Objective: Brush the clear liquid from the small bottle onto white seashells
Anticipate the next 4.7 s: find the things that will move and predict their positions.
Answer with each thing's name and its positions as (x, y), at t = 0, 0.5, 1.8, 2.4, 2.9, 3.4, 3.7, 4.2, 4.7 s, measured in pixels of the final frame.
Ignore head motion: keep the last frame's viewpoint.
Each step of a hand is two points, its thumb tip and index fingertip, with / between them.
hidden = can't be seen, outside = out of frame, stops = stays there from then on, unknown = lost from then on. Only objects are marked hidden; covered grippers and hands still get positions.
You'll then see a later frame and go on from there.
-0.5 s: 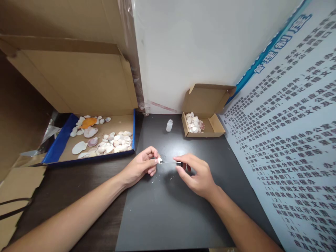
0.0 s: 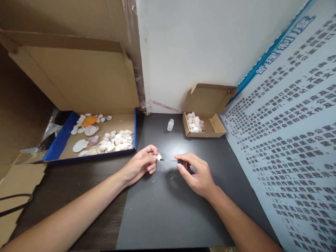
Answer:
small white seashell: (159, 157) (159, 158) (160, 159) (161, 160) (161, 162) (162, 164) stops
left hand: (160, 157)/(155, 156) (160, 158)/(155, 156) (160, 160)/(156, 157) (162, 161)/(158, 158) (163, 162)/(158, 159) (164, 164)/(160, 160) (164, 166)/(160, 160) stops
right hand: (178, 166)/(173, 160) (178, 164)/(176, 159) (179, 164)/(178, 160) (179, 164)/(178, 160) (180, 162)/(180, 159) (181, 163)/(180, 161) (180, 163)/(180, 161) (178, 164)/(179, 162) (181, 163)/(182, 162)

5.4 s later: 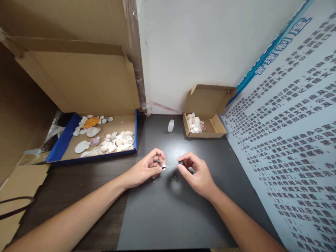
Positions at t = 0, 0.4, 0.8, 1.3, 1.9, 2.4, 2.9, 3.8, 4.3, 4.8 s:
small white seashell: (164, 167) (164, 167) (165, 167) (165, 168) (164, 167) (163, 166) (162, 163) (159, 158) stops
left hand: (166, 167)/(164, 161) (166, 168)/(164, 161) (166, 168)/(164, 161) (166, 168)/(164, 161) (166, 166)/(163, 159) (166, 167)/(162, 159) (164, 162)/(161, 157) (160, 158)/(157, 151) (161, 158)/(157, 151) (161, 159)/(158, 153)
right hand: (180, 164)/(179, 162) (180, 164)/(179, 163) (182, 162)/(182, 161) (181, 163)/(181, 162) (182, 164)/(181, 163) (181, 166)/(182, 164) (180, 165)/(181, 163) (176, 168)/(177, 166) (176, 172)/(178, 169) (177, 169)/(180, 167)

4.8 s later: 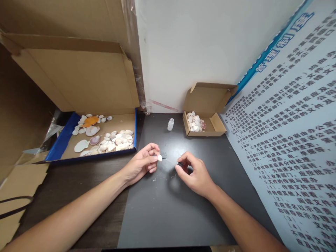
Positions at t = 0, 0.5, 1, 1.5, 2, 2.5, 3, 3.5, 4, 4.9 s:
thin applicator brush with black cap: (174, 163) (173, 166) (173, 165) (173, 163) (173, 163) (175, 162) (175, 155) (175, 156) (175, 159) (174, 162)
right hand: (177, 167)/(180, 166) (176, 168)/(177, 166) (176, 168)/(177, 166) (178, 165)/(178, 163) (177, 166)/(179, 164) (176, 167)/(178, 164) (179, 160)/(177, 157) (179, 160)/(179, 158) (179, 162)/(179, 159) (176, 166)/(178, 163)

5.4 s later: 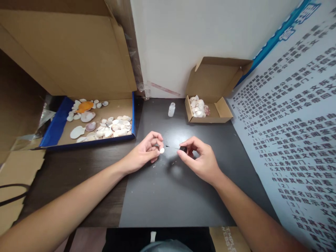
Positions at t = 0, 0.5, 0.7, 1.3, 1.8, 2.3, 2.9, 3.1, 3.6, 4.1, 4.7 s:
small white seashell: (162, 150) (159, 145) (161, 146) (161, 144) (164, 139) (164, 140) (159, 145) (159, 145) (160, 146) (161, 150) (161, 149)
left hand: (164, 150)/(161, 142) (162, 147)/(159, 139) (163, 146)/(159, 139) (160, 144)/(158, 136) (155, 142)/(159, 133) (155, 142)/(159, 133) (159, 146)/(159, 135) (160, 146)/(159, 135) (161, 147)/(161, 136) (163, 148)/(163, 140) (163, 148)/(161, 141)
right hand: (178, 153)/(180, 150) (178, 150)/(181, 148) (177, 151)/(180, 151) (179, 148)/(183, 149) (182, 145)/(184, 146) (182, 145)/(183, 145) (180, 147)/(181, 145) (179, 148)/(180, 147) stops

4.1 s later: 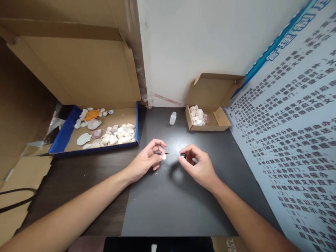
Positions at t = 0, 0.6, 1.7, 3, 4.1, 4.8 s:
right hand: (180, 158)/(181, 157) (180, 157)/(181, 157) (178, 160)/(182, 159) (176, 162)/(180, 159) (178, 162)/(181, 162) (176, 163)/(179, 163)

